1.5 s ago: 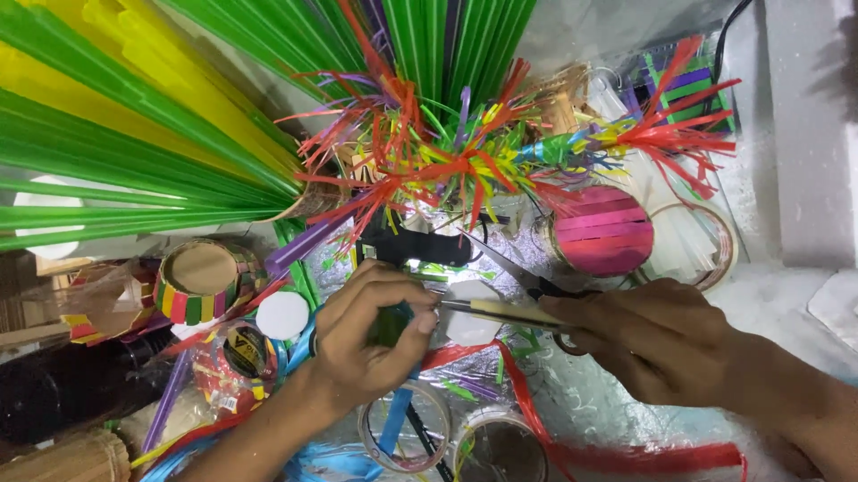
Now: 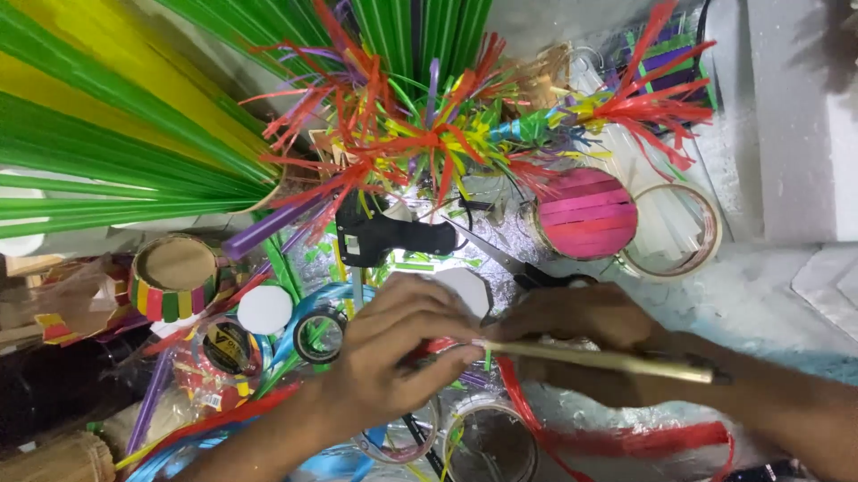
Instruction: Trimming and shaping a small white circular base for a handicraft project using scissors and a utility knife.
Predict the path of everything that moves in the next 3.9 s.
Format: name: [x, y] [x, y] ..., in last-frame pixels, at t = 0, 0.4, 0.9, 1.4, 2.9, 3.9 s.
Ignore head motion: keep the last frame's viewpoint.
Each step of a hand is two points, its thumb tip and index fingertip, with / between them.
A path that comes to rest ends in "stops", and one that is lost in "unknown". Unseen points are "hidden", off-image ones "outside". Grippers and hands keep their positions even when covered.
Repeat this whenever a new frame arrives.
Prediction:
cream and black utility knife: [603, 360] [623, 318] [626, 325] [635, 317] stops
white octagonal craft base: [461, 293] [460, 303] [466, 315] stops
left hand: [484, 352]/[478, 335] [483, 336]/[472, 273] [490, 360]/[488, 287] stops
right hand: [526, 370]/[490, 333] [522, 325]/[527, 299] [522, 324]/[515, 311] [528, 322]/[519, 312] [527, 327]/[519, 316] [524, 328]/[515, 319]

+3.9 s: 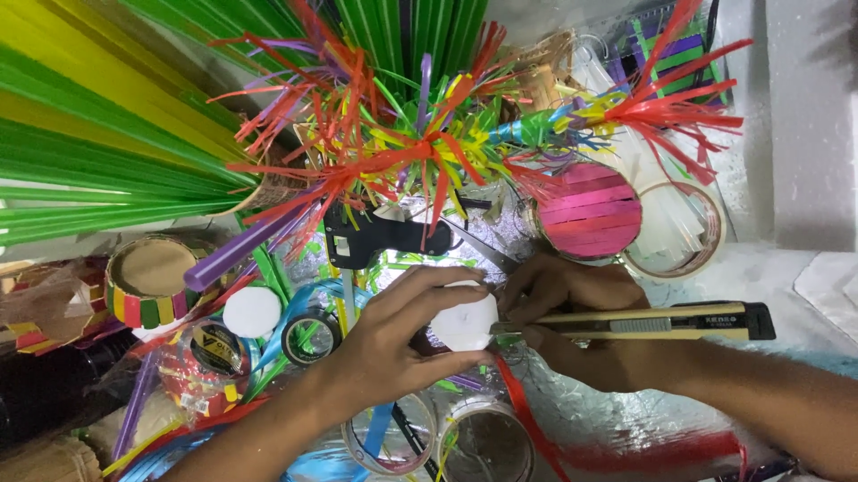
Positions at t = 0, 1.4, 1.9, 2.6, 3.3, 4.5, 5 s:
cream and black utility knife: [637, 324] [630, 339] [631, 337] [630, 337] [629, 338] [638, 337] [642, 354]
white octagonal craft base: [463, 317] [460, 307] [457, 300] [456, 300] [457, 297] [463, 308] [423, 295]
left hand: [489, 364]/[483, 295] [482, 354]/[482, 337] [476, 342]/[467, 325] [474, 343]/[462, 327] [470, 340]/[469, 318] [478, 349]/[469, 261] [461, 333]/[417, 254]
right hand: [521, 333]/[512, 324] [531, 318]/[517, 306] [531, 319]/[518, 304] [528, 319]/[515, 304] [528, 320]/[517, 307] [531, 327]/[521, 307] [513, 343]/[503, 317]

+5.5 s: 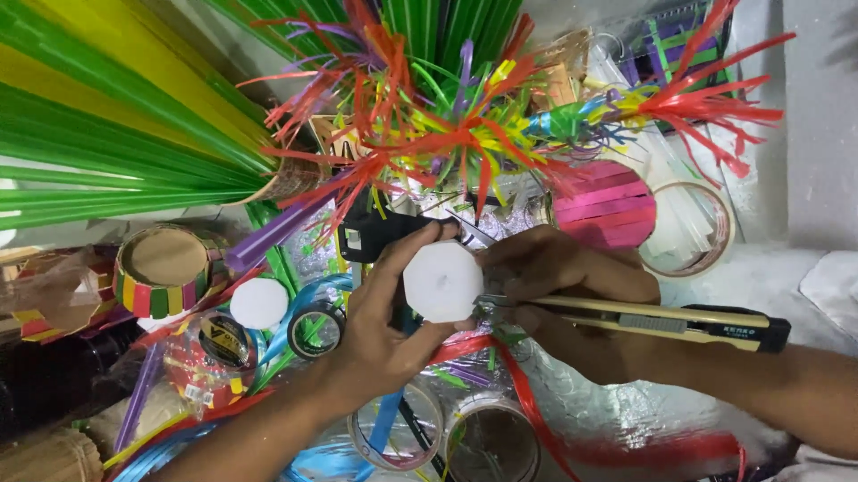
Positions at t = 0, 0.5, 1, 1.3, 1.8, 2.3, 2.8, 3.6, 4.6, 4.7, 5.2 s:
cream and black utility knife: [639, 317] [642, 319] [642, 319] [640, 320] [642, 320] [639, 324] [640, 320] [635, 323] [616, 367] [618, 368] [603, 387]
white octagonal craft base: [442, 281] [442, 282] [442, 284] [443, 284] [444, 285] [445, 284] [447, 286] [447, 283] [455, 312] [454, 315] [455, 321]
left hand: [466, 316]/[433, 229] [458, 315]/[430, 225] [457, 312]/[433, 228] [456, 315]/[431, 229] [457, 314]/[433, 230] [460, 316]/[436, 229] [459, 315]/[437, 230] [460, 315]/[438, 229] [456, 358]/[459, 245] [459, 359]/[469, 251] [465, 357]/[475, 258]
right hand: [520, 313]/[513, 292] [517, 310]/[510, 296] [514, 308]/[510, 296] [512, 312]/[507, 299] [514, 312]/[511, 295] [509, 319]/[510, 301] [514, 314]/[512, 297] [506, 321]/[499, 306] [487, 343]/[484, 323] [488, 341]/[485, 323] [498, 334]/[493, 340]

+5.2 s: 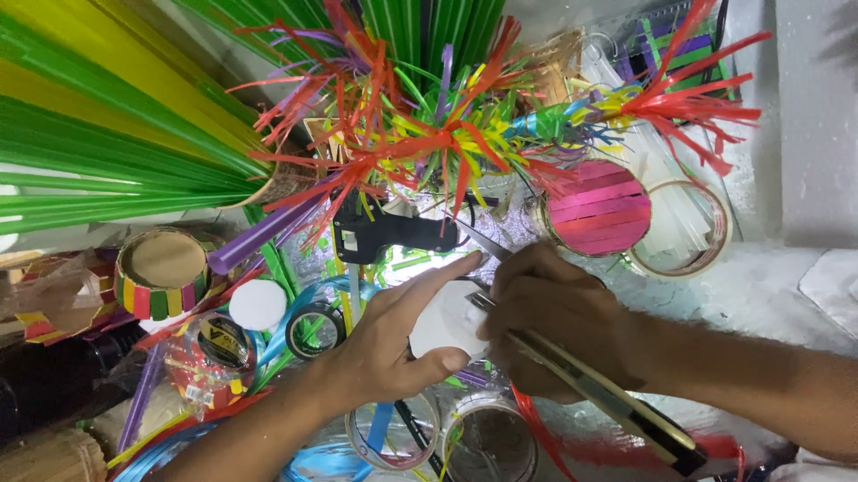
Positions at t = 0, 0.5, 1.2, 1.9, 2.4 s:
cream and black utility knife: [593, 386] [595, 398] [692, 426] [598, 385] [598, 385]
white octagonal craft base: [450, 321] [454, 333] [450, 307] [465, 287] [475, 298]
left hand: [460, 357]/[471, 258] [480, 383]/[484, 279] [477, 352]/[437, 266] [479, 328]/[457, 250] [490, 341]/[464, 261]
right hand: [493, 334]/[488, 340] [490, 325]/[495, 344] [579, 314]/[574, 341] [577, 307]/[543, 290] [555, 319]/[531, 324]

